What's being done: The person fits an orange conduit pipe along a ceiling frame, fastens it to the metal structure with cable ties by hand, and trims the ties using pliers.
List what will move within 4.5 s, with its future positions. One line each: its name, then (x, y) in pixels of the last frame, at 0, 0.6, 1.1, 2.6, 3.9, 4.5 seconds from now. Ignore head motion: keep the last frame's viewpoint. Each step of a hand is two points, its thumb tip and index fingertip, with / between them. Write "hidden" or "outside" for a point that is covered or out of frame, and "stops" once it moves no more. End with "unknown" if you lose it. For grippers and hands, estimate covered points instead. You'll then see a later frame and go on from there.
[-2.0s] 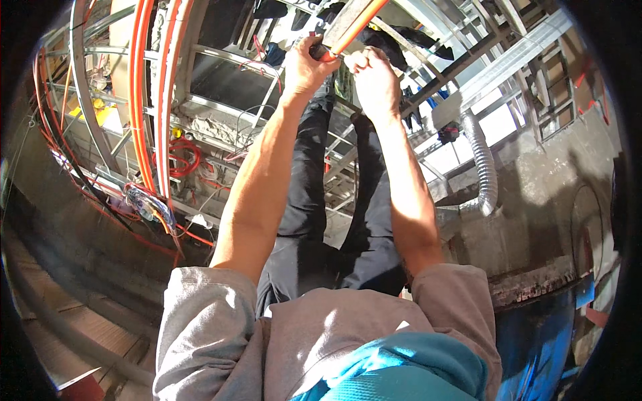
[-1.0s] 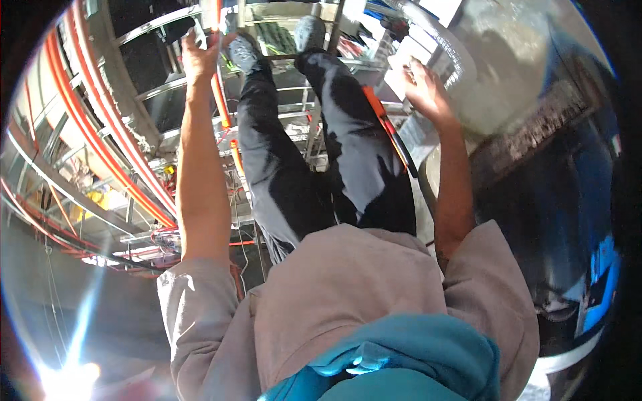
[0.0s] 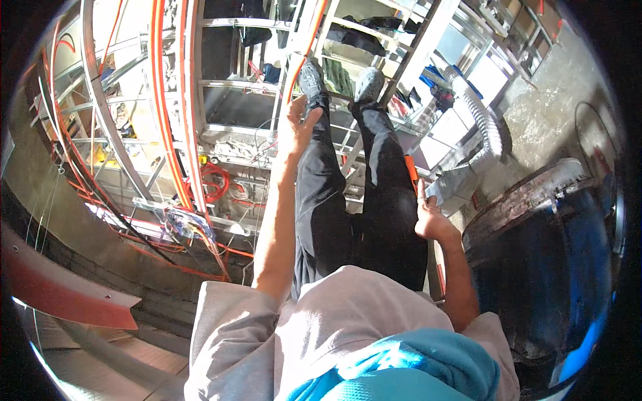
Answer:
red-handled pliers: hidden hidden hidden (328, 81) (323, 99) (419, 90)
left hand: (321, 111)/(304, 98) (332, 127)/(317, 113) (344, 137)/(331, 122) (308, 148)/(297, 138) (300, 158)/(291, 149) (283, 215)/(271, 201)
right hand: (420, 225)/(426, 181) (432, 229)/(428, 183) (430, 227)/(428, 189) (338, 102)/(333, 97) (323, 120)/(333, 105) (413, 107)/(419, 107)

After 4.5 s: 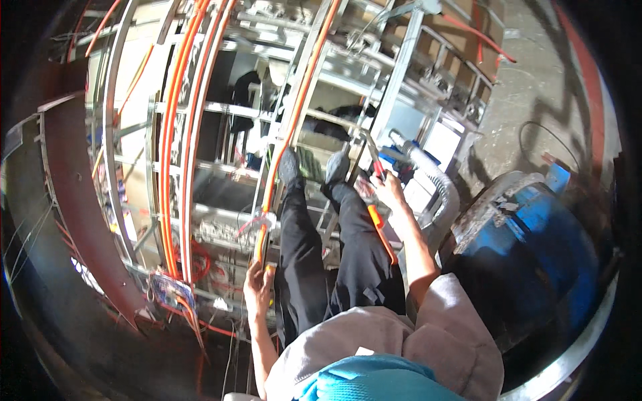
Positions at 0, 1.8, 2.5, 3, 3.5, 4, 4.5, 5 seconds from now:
red-handled pliers: (376, 162) hidden hidden hidden hidden hidden (316, 176) hidden
left hand: (270, 272)/(259, 262) (285, 336)/(274, 332) outside outside outside outside outside outside

